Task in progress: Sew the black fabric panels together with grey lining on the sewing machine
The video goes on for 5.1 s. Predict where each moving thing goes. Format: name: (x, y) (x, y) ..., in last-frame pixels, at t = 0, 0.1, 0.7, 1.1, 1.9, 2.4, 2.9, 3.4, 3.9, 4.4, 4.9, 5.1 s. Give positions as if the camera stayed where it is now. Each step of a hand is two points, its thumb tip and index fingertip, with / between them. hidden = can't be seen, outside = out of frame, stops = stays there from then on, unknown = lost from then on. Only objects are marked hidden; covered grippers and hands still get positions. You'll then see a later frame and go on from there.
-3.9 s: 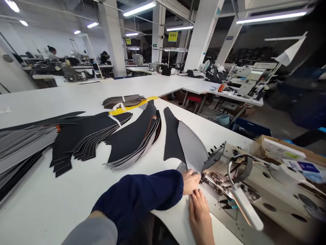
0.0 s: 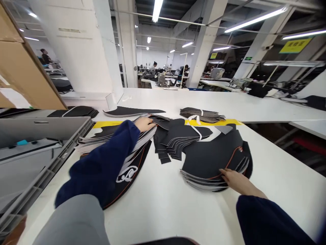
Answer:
black fabric panel with orange piping: (211, 155) (212, 155) (233, 202) (251, 235) outside outside outside outside outside outside outside outside
grey lining panel with black face: (176, 130) (177, 131) (186, 133) (228, 177) outside outside outside outside outside outside outside outside
left hand: (155, 125)/(153, 124) (171, 130)/(169, 127) (187, 137)/(182, 135) (241, 154)/(233, 157) outside outside outside outside outside outside outside outside
right hand: (228, 177)/(217, 172) (230, 179)/(218, 173) outside/(260, 235) outside outside outside outside outside outside outside outside outside

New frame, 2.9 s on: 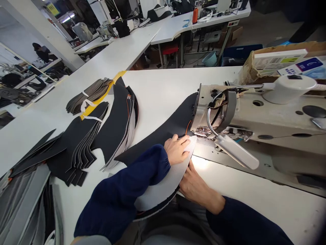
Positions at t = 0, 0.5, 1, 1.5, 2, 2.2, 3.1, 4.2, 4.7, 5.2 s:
black fabric panel with orange piping: (167, 133) (166, 132) (167, 136) (169, 132) (170, 126) (170, 123) (169, 116) (164, 112) (161, 112) (157, 117)
grey lining panel with black face: (166, 180) (167, 182) (163, 192) (169, 181) (182, 141) (182, 138) (182, 131) (181, 123) (179, 117) (176, 116)
left hand: (189, 152)/(190, 142) (190, 150)/(190, 140) (187, 175)/(189, 157) (188, 167)/(189, 149) (188, 163)/(190, 155) (187, 163)/(189, 153) (183, 158)/(187, 154) (184, 156)/(186, 153) (187, 152)/(187, 151) (185, 154)/(189, 147)
right hand: (177, 182)/(172, 175) (178, 182)/(176, 176) (179, 202)/(176, 187) (182, 198)/(178, 182) (181, 191)/(177, 178) (178, 190)/(175, 178) (174, 181)/(173, 173) (179, 168)/(177, 161) (185, 162)/(180, 159) (185, 163)/(181, 155)

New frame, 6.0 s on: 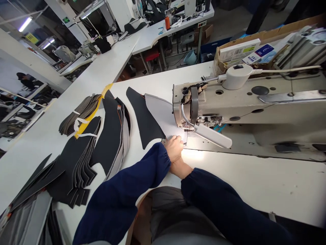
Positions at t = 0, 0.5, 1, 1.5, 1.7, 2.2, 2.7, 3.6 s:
black fabric panel with orange piping: (144, 119) (143, 118) (141, 116) (141, 116) (138, 116) (134, 130) (134, 142) (141, 150)
grey lining panel with black face: (163, 114) (163, 113) (162, 111) (161, 111) (160, 112) (159, 132) (162, 149) (170, 159)
left hand: (179, 149)/(180, 148) (181, 144)/(184, 144) (182, 138)/(182, 137) (180, 137)/(182, 134) (182, 135)/(184, 137) (168, 171)/(172, 167) (178, 200)/(181, 199) (187, 225)/(188, 225)

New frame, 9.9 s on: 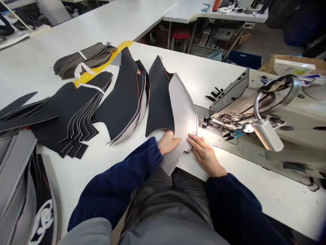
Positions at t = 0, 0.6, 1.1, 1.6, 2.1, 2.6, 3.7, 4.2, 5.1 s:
black fabric panel with orange piping: (160, 101) (162, 111) (164, 116) (171, 119) (164, 112) (162, 112) (190, 137) hidden hidden
grey lining panel with black face: (183, 116) (184, 126) (190, 132) (198, 134) (191, 125) (189, 126) (213, 152) hidden hidden
blue thread snips: (235, 135) (235, 135) (235, 135) (233, 143) (215, 156) (212, 165) (241, 147) stops
right hand: (193, 146)/(187, 139) (194, 152)/(192, 157) (223, 150)/(218, 146) (247, 152)/(237, 149) (224, 170)/(221, 155) (212, 177)/(217, 166) (215, 182)/(224, 162) unknown

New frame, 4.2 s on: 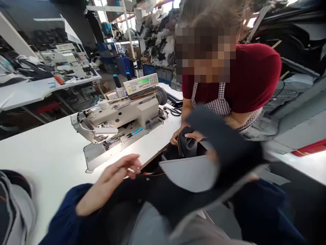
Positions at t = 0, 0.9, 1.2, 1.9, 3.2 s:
folded black sewn cover with orange trim: (187, 142) (187, 142) (181, 141) (175, 138) (168, 150)
left hand: (123, 168)/(135, 157) (162, 162)/(165, 158) (166, 161)/(169, 156) (180, 144)/(171, 131) (160, 140)/(160, 140)

